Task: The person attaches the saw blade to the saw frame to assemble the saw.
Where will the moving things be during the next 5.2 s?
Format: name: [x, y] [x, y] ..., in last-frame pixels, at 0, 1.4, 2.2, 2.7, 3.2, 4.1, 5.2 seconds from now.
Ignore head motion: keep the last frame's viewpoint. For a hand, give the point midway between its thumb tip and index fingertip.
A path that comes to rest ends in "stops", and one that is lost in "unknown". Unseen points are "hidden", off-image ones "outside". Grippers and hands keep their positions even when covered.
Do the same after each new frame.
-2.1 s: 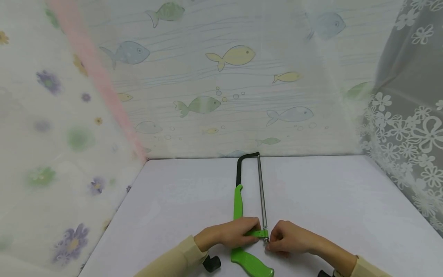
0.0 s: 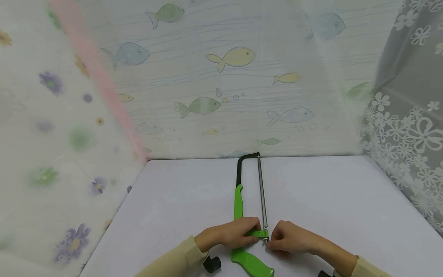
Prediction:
small metal wing nut: [265, 242] [265, 241] [272, 249] [271, 248] hidden hidden [272, 249]
left hand: [257, 236] [257, 237] [262, 244] stops
right hand: [269, 249] [269, 247] [277, 256] [275, 257] [271, 255] [274, 254] [277, 255]

